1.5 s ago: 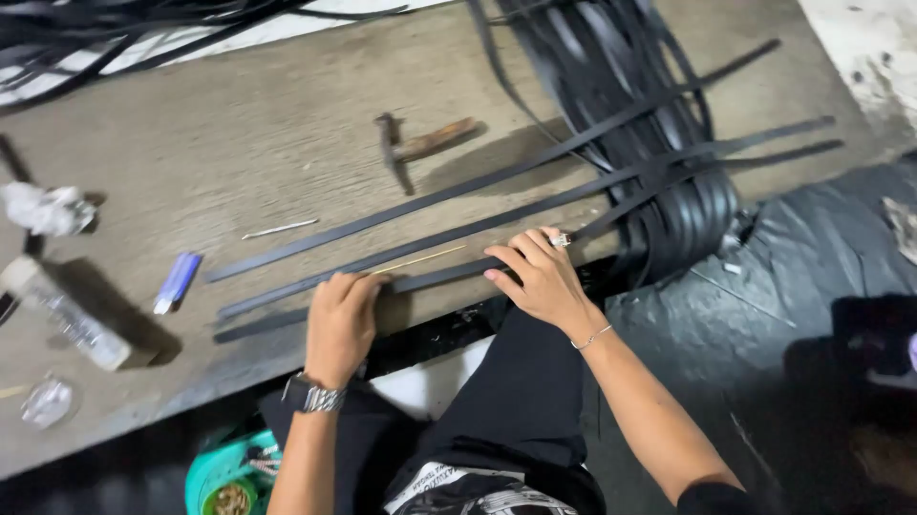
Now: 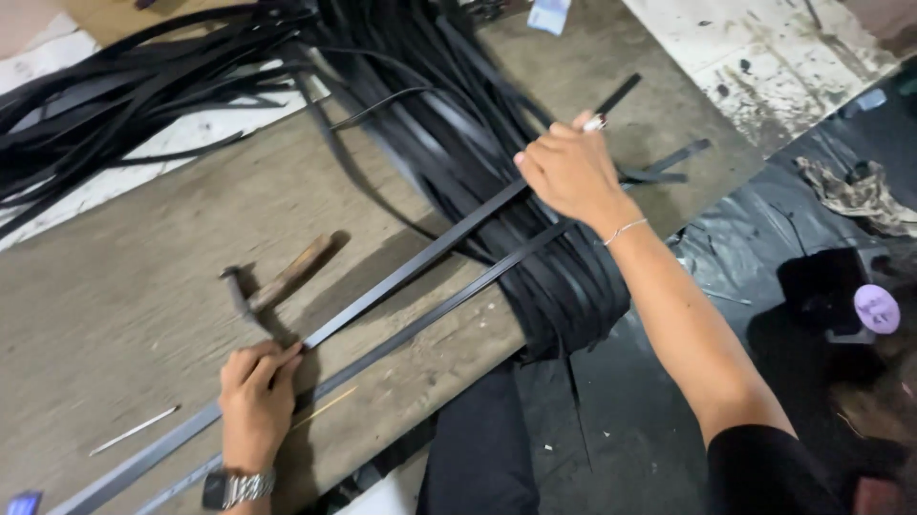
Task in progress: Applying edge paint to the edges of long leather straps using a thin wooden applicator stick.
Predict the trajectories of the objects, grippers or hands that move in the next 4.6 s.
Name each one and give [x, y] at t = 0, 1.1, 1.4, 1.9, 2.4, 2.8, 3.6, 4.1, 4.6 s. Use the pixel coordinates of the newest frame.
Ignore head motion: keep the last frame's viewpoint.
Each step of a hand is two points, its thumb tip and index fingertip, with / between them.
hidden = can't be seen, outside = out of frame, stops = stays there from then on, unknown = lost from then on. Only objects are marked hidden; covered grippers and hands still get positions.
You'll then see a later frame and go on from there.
plain black leather strap: hidden hidden hidden hidden [513, 303] [506, 321] [525, 361] [529, 385] [558, 428]
left hand: [296, 358]/[297, 350] [246, 453]/[241, 440] [241, 473]/[224, 452] [409, 464]/[421, 444] [532, 380]/[526, 374] [537, 388]/[539, 395] [541, 411]/[553, 412] [557, 442]/[552, 450] [543, 436]/[554, 401]
right hand: [519, 151]/[544, 172] [388, 400]/[379, 364] [378, 391]/[378, 357] [547, 380]/[569, 370] [524, 386]/[539, 366] [560, 439]/[570, 429] [572, 469]/[555, 469] [594, 460]/[572, 446] [587, 495]/[585, 511]

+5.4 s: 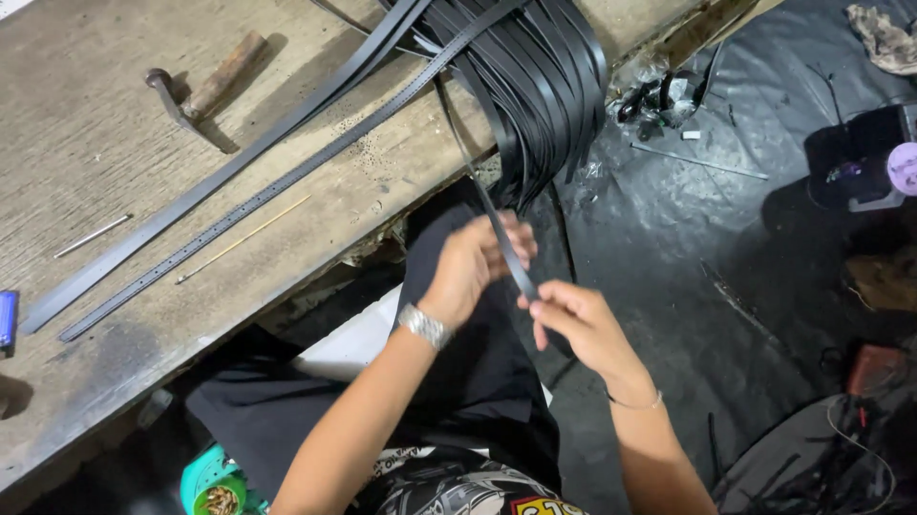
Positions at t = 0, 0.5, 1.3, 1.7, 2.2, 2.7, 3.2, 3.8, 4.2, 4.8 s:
black leather strap with punched holes: [381, 113] [381, 113] [381, 113] [381, 113] [381, 113] [381, 113] [381, 113] [381, 113] [381, 113] [379, 94]
plain black leather strap: [519, 272] [520, 273] [385, 136] [472, 76] [473, 52] [492, 45] [504, 30] [427, 79] [356, 123] [321, 130]
left hand: [501, 225]/[520, 225] [523, 315]/[532, 325] [373, 117]/[370, 169] [498, 36]/[500, 60] [503, 35]/[503, 61] [473, 38]/[470, 69] [438, 57]/[438, 81] [270, 232]/[271, 237] [189, 281]/[175, 281] [178, 295]/[173, 291]
right hand: [527, 305]/[529, 320] [517, 239]/[503, 230] [579, 1]/[558, 20] [538, 15]/[513, 30] outside/[532, 33] outside [465, 47]/[464, 91] [332, 204]/[316, 179] [279, 252]/[265, 231] [265, 192]/[259, 180]

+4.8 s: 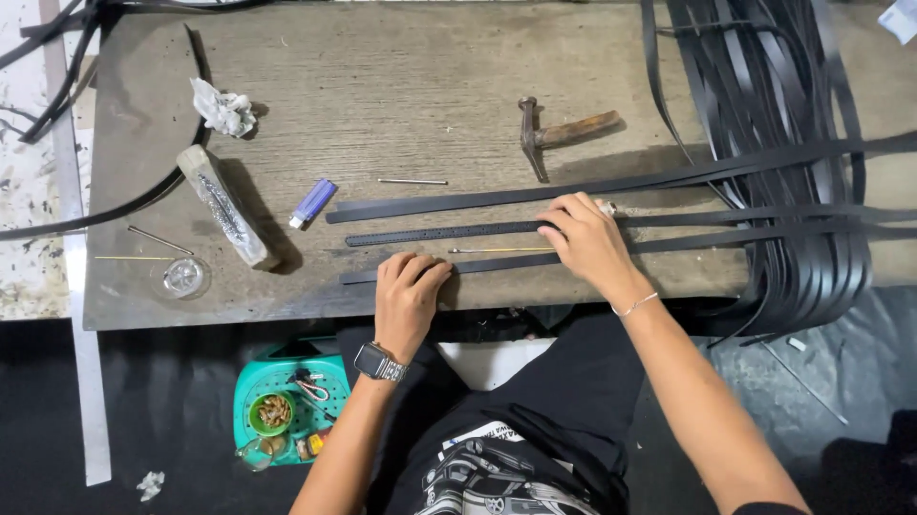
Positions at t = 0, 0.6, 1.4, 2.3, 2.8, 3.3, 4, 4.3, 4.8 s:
black leather strap with punched holes: [685, 219] [673, 242] [658, 249] [671, 244] stops
thin wooden applicator stick: [512, 250] [512, 250] [512, 250] [512, 250] [538, 244] [546, 231] [534, 265] stops
right hand: [541, 230]/[542, 219] [541, 264]/[540, 255] [632, 255]/[625, 249] [631, 246]/[630, 236] [535, 241]/[539, 240] [532, 230]/[535, 224] [509, 271]/[510, 259] stops

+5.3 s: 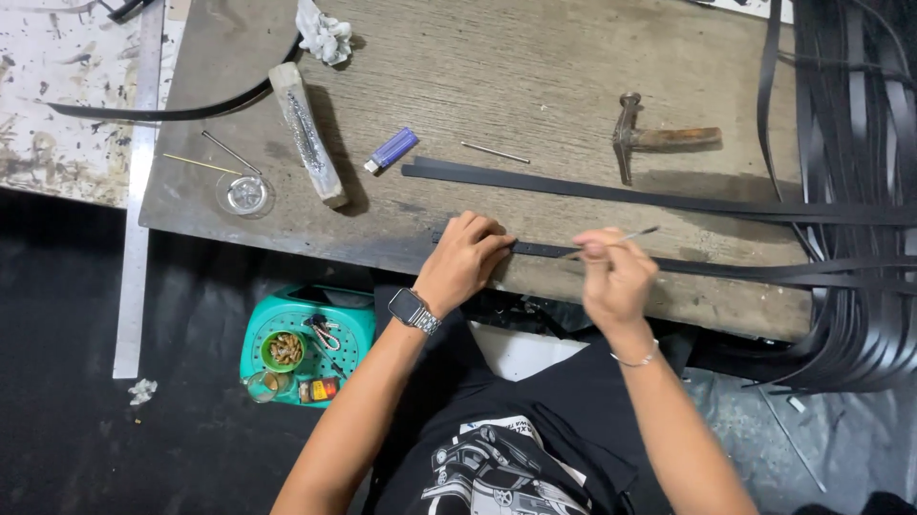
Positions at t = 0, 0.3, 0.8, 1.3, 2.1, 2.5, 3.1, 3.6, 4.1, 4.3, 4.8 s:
thin wooden applicator stick: [606, 245] [570, 246] [583, 230] [570, 241] [603, 260] [604, 269] [583, 249] [565, 251] [609, 265] [611, 266] [598, 252]
left hand: [510, 249]/[507, 245] [511, 250]/[507, 245] [510, 251]/[509, 241] [509, 249]/[508, 239] [509, 250]/[509, 239] [525, 249]/[521, 240] [524, 251]/[523, 241] [522, 253]/[516, 248] [525, 251]/[523, 241] [539, 255]/[539, 244] [541, 253]/[540, 246]
right hand: [590, 241]/[571, 243] [544, 240]/[542, 246] [542, 231]/[529, 245] [531, 239]/[523, 249] [569, 242]/[555, 251] [564, 248]/[554, 254] [550, 239]/[542, 251] [535, 242]/[536, 256] [576, 249]/[566, 258] [576, 250]/[567, 259] [564, 242]/[559, 253]

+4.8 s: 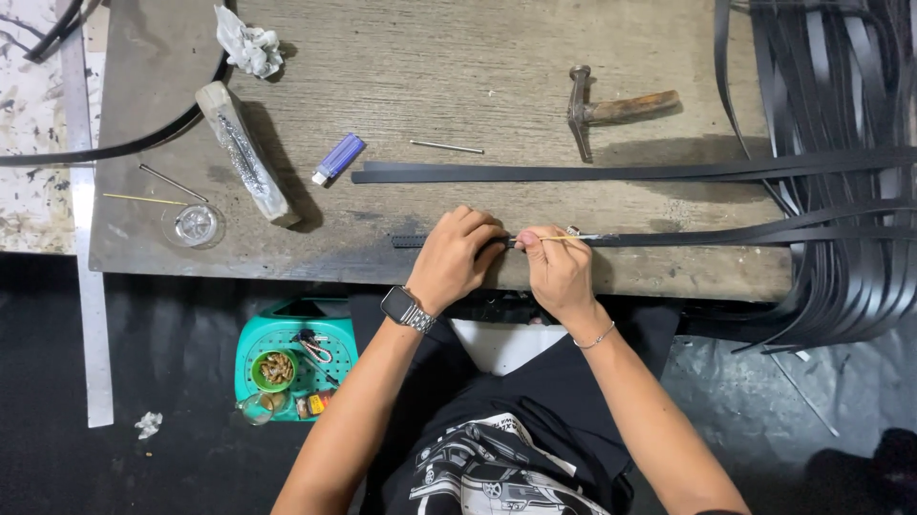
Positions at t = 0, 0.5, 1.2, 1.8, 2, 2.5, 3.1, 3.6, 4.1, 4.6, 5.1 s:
thin wooden applicator stick: [562, 237] [545, 238] [586, 246] [572, 235] [559, 234] [596, 237] [596, 236] [578, 234] [612, 245] [624, 245] [604, 231]
left hand: [504, 245]/[501, 239] [502, 245]/[500, 238] [520, 248]/[519, 233] [520, 248]/[520, 238] [519, 248]/[519, 238] [520, 248]/[519, 237] [534, 249]/[532, 238] [531, 249]/[533, 239] [534, 250]/[534, 240] [554, 248]/[558, 237] [554, 247]/[556, 237]
right hand: [523, 232]/[520, 243] [514, 231]/[514, 245] [549, 238]/[542, 249] [537, 231]/[535, 243] [531, 231]/[532, 241] [573, 231]/[566, 247] [568, 230]/[562, 243] [545, 231]/[551, 250] [579, 238]/[575, 250] [586, 237]/[577, 244] [569, 230]/[569, 244]

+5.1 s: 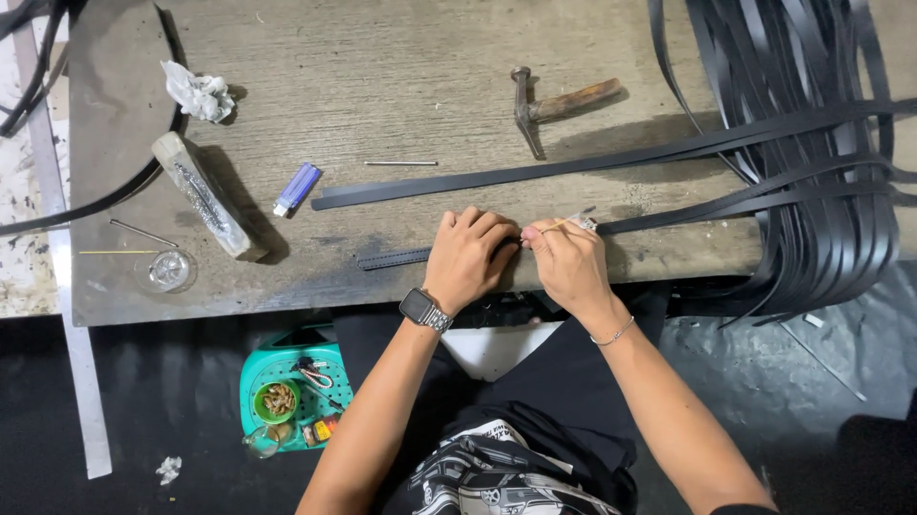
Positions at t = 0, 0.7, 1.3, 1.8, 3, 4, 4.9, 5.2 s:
thin wooden applicator stick: [559, 225] [598, 230] [582, 225] [571, 232] [612, 230] [630, 230] [618, 222] [608, 228]
left hand: [515, 247]/[515, 237] [523, 251]/[521, 232] [531, 246]/[530, 236] [529, 246]/[530, 235] [544, 245]/[545, 232] [549, 247]/[549, 232] [564, 243]/[563, 233] [562, 242]/[562, 231]
right hand: [524, 229]/[529, 242] [562, 232]/[559, 240] [547, 226]/[544, 237] [538, 232]/[542, 243] [571, 228]/[565, 234] [592, 230]/[586, 239] [580, 225]/[578, 235] [572, 228]/[576, 241]

